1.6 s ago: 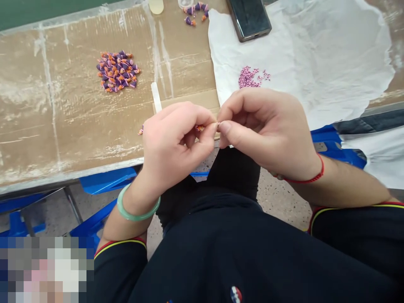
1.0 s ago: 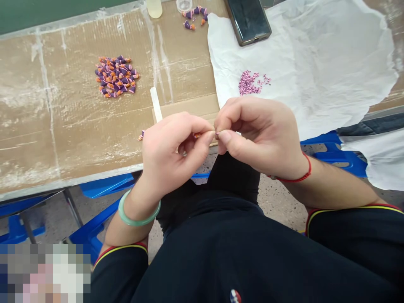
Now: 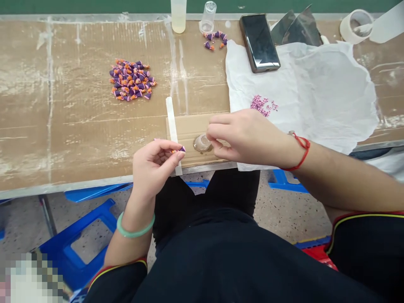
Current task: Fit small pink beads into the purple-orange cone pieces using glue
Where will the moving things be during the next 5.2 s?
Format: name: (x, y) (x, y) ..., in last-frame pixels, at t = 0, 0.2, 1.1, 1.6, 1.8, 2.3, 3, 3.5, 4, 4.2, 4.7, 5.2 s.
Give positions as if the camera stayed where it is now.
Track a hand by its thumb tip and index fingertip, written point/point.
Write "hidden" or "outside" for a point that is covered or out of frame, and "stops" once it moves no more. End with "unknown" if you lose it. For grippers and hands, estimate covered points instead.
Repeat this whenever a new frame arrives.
purple-orange cone piece: (179, 150) (179, 150) (177, 151) (193, 167) (197, 174) (202, 180) (206, 178) (218, 195) (219, 202) (222, 207) (225, 207) (230, 201)
small pink bead: hidden hidden hidden (207, 166) (209, 173) (212, 181) hidden hidden (232, 212) (234, 214) (238, 214) (243, 209)
left hand: (187, 152)/(182, 151) (188, 152)/(182, 151) (185, 154)/(180, 151) (199, 178)/(190, 170) (203, 186)/(194, 176) (209, 193)/(200, 187) (213, 187)/(208, 184) (217, 196)/(225, 210) (221, 207)/(226, 220) (229, 217)/(230, 223) (229, 216)/(237, 219) (241, 216)/(236, 209)
right hand: (211, 139)/(221, 145) (205, 141)/(219, 145) (204, 141)/(216, 145) (202, 170)/(215, 175) (208, 176)/(218, 183) (213, 181)/(223, 192) (221, 179)/(225, 195) (232, 193)/(224, 203) (242, 207)/(236, 225) (248, 209)/(240, 227) (246, 207)/(241, 216) (253, 189)/(250, 201)

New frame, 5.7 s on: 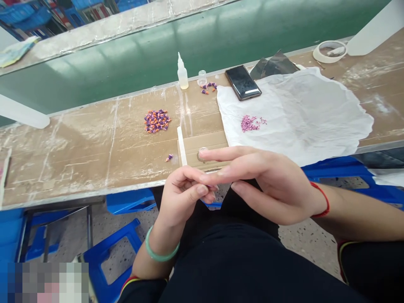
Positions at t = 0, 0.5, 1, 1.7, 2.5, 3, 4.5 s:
purple-orange cone piece: (175, 170) (154, 164) (147, 166) stops
left hand: (210, 188)/(204, 188) (156, 163)/(151, 164) (142, 161)/(144, 156) (140, 164)/(139, 162) (143, 163)/(139, 169) (139, 162)/(134, 169) (135, 163)/(126, 174)
right hand: (238, 181)/(213, 188) (252, 180)/(247, 190) (243, 209)/(238, 214) (231, 203)/(229, 209) (213, 204)/(209, 206) (228, 159)/(221, 148) unknown

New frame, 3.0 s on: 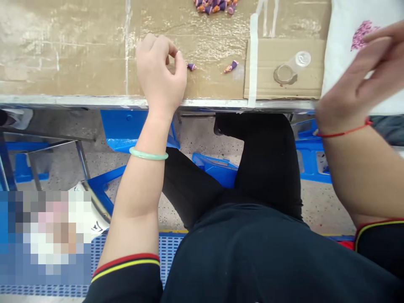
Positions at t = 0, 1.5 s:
left hand: (176, 59)/(173, 66) (167, 61)/(160, 71)

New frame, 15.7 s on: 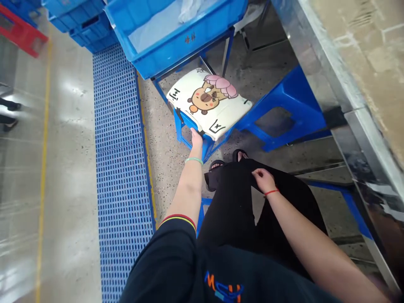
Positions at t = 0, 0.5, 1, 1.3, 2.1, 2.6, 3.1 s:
blue stool with cartoon cushion: hidden (183, 112) (191, 107) (191, 107) hidden hidden hidden
right hand: (250, 169)/(253, 174) (252, 176)/(255, 182) (287, 232)/(285, 238) outside/(313, 302) outside outside outside

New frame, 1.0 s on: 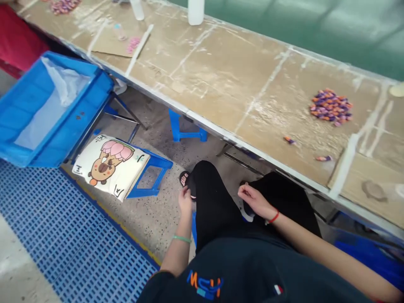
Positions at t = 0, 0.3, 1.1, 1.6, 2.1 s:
left hand: (197, 184)/(196, 180) (236, 193)/(236, 186) unknown
right hand: (237, 192)/(241, 196) (282, 218)/(281, 221) (333, 247)/(336, 252) (344, 260)/(346, 267) (349, 260)/(341, 261)

